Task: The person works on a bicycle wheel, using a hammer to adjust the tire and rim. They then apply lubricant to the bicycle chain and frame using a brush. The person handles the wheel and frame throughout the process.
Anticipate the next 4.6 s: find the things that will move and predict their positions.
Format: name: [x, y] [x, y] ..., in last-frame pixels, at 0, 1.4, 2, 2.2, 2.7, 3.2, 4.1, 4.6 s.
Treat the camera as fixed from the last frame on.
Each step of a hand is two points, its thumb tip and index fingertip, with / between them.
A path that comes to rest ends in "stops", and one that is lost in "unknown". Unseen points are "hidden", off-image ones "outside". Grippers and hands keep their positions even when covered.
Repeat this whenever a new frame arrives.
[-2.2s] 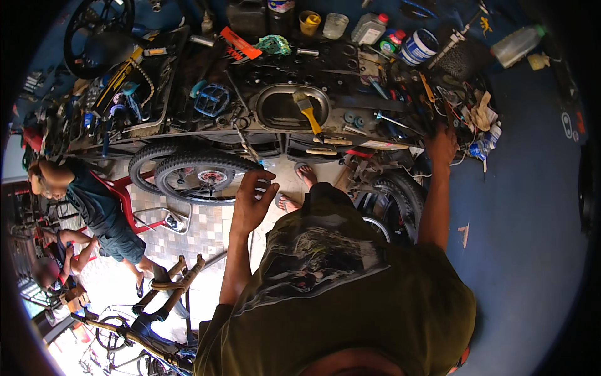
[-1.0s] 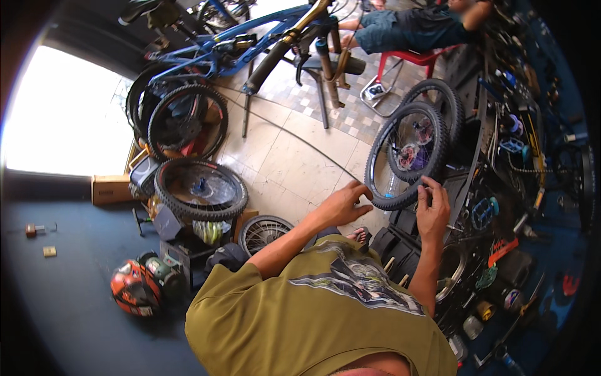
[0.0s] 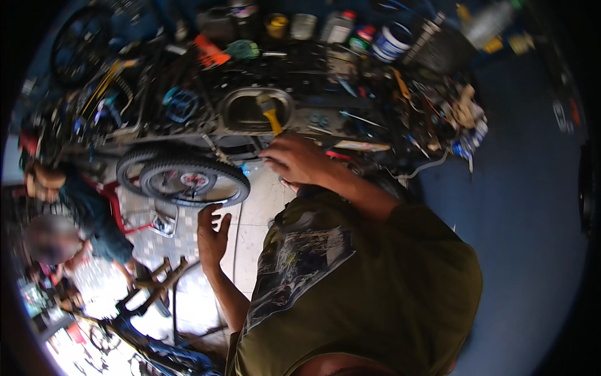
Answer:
yellow-handled paintbrush: [269, 113] [265, 108] [250, 100] [253, 94] [264, 97] [276, 111] stops
plastic bottle with purple label: [245, 15] [245, 15] [245, 15] [245, 15] [245, 15] [245, 15] [249, 17] outside
left hand: [227, 217]/[219, 206] [255, 234]/[242, 225] [256, 272]/[242, 267] [256, 276]/[242, 270] [261, 257]/[248, 250] [254, 241]/[242, 231] outside outside
right hand: [269, 165]/[264, 156] [280, 118]/[277, 104] [263, 97]/[252, 91] [263, 95]/[259, 89] [275, 99]/[273, 89] [283, 93]/[286, 81] [235, 26]/[250, 4] [244, 8]/outside

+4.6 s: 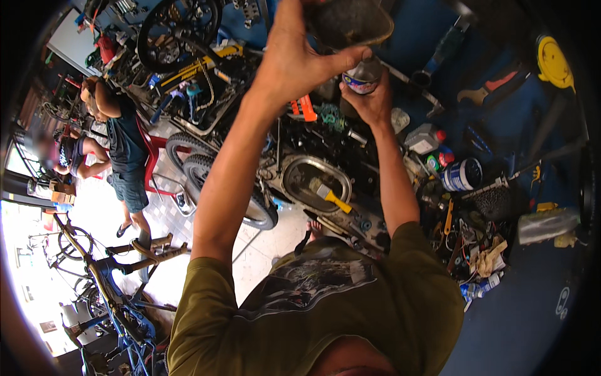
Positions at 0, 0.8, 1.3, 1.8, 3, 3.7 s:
plastic bottle with purple label: [360, 83] [338, 188] [340, 192] [340, 191] [345, 189] [344, 184]
dirty cut-off container funnel: [349, 23] [205, 233] [210, 245] [210, 247] [214, 244] [212, 242]
left hand: [361, 47]/outside [222, 241]/[185, 214] [228, 251]/[192, 226] [229, 251]/[194, 227] [232, 248]/[198, 221] [231, 246]/[197, 220]
right hand: [342, 86]/[363, 63] [348, 202]/[350, 163] [349, 206]/[348, 169] [351, 207]/[347, 168] [356, 205]/[354, 167] [356, 200]/[353, 161]

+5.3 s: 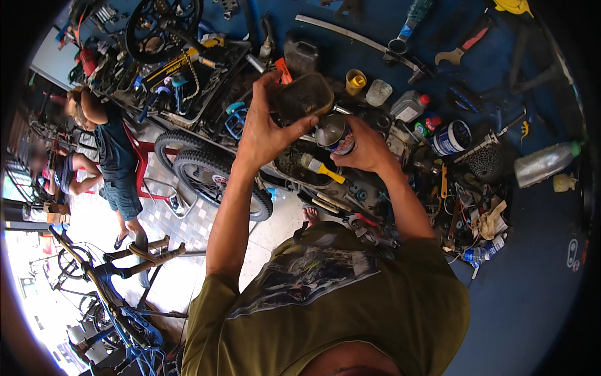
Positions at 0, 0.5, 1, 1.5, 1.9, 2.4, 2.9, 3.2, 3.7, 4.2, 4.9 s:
yellow-handled paintbrush: [321, 168] [321, 168] [321, 168] [321, 168] [318, 167] [321, 156] [318, 162] [322, 160] [316, 169] [320, 155] [316, 149]
plastic bottle with purple label: [336, 136] [348, 62] [340, 55] [336, 59] [333, 61] [333, 61] [333, 61] [333, 61] [333, 61] [333, 61] hidden
dirty cut-off container funnel: [302, 100] [364, 10] [346, 25] [339, 27] [335, 30] [335, 30] [335, 30] [335, 30] [335, 30] [335, 30] hidden
left hand: [314, 122]/[278, 74] [312, 89]/[249, 35] [254, 126]/[210, 99] [248, 147]/[214, 122] [219, 221]/[197, 203] [211, 279]/[197, 265] [232, 296]/[216, 284] [239, 300]/[222, 289] [239, 303]/[223, 292] [230, 311]/[216, 301] [225, 323]/[212, 313]
right hand: [336, 157]/[340, 119] [333, 69]/[350, 44] [322, 60]/[343, 48] [325, 73]/[348, 58] [331, 173]/[331, 158] [333, 156]/[335, 147] [331, 155]/[333, 151] [335, 155]/[336, 151] [329, 166]/[322, 157] [335, 151]/[336, 140] [333, 157]/[335, 147]

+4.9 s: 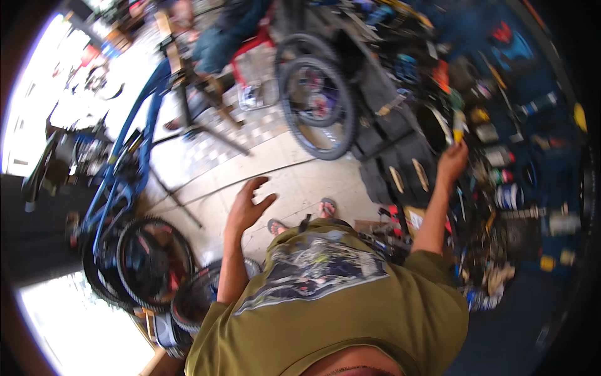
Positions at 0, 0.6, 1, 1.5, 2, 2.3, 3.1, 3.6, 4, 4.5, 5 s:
yellow-handled paintbrush: [458, 128] [444, 151] [254, 166] [141, 217] [85, 229] [79, 230] [80, 230] [83, 229] [81, 232] [84, 238] [85, 239]
left hand: [278, 196]/[269, 179] [230, 222]/[223, 210] [201, 244]/[193, 235] [155, 261]/[152, 259] [132, 264]/[134, 266] [111, 259]/[125, 254] [108, 244]/[115, 242] [114, 247]/[118, 243] stops
right hand: [457, 144]/[460, 141] [452, 155]/[453, 153] [276, 165]/[283, 156] [166, 211]/[167, 208] [102, 220]/[103, 217] [92, 219]/[94, 216] [102, 226]/[103, 225] [105, 227]/[107, 225] [103, 231]/[104, 228] [105, 234]/[107, 232] [105, 234]/[107, 233]

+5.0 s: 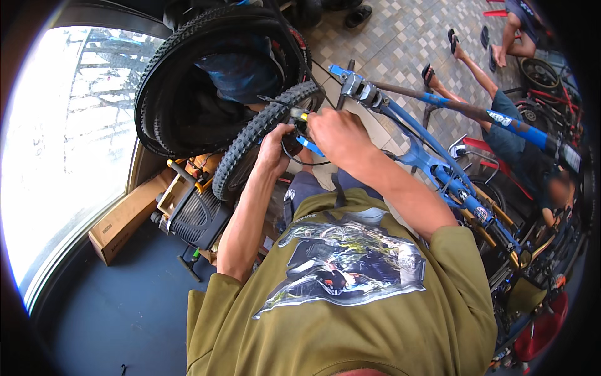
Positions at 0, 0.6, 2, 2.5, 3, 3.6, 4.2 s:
yellow-handled paintbrush: [303, 116] [303, 117] hidden [280, 99] [310, 86] [279, 82] [295, 93]
left hand: [288, 125]/[294, 128] [295, 122]/[298, 127] [304, 103]/[312, 111] [303, 113]/[308, 114] [290, 121]/[296, 124] [284, 132]/[294, 130] [284, 134]/[295, 131]
right hand: [322, 132]/[324, 130] [320, 126]/[321, 124] [251, 113]/[254, 109] [295, 102]/[298, 85] [324, 76]/[319, 76] [295, 61]/[288, 74] [305, 72]/[301, 82]

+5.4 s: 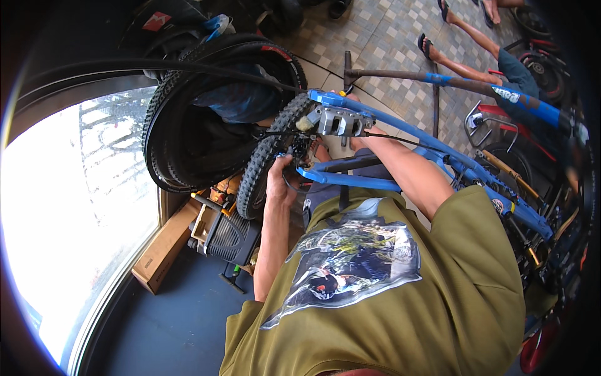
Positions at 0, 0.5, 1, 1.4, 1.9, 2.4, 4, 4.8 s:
yellow-handled paintbrush: [315, 118] [318, 124] [300, 126] [304, 124] [321, 99] hidden [340, 108] hidden
knobby rear bicycle wheel with cassette: [272, 162] [272, 162] [272, 162] [272, 162] [272, 162] [272, 162] [277, 172] [322, 195]
left hand: [287, 156]/[297, 151] [277, 149]/[294, 144] [267, 150]/[294, 142] [267, 149]/[295, 141] [267, 143]/[294, 140] [268, 123]/[300, 126] [259, 182]/[239, 179] [327, 205]/[330, 199]
right hand: [324, 97]/[316, 102] [339, 110]/[329, 110] [312, 105]/[310, 112] [312, 104]/[311, 111] [322, 106]/[323, 108] [354, 211]/[350, 207] [343, 111]/[339, 109] [413, 156]/[411, 155]

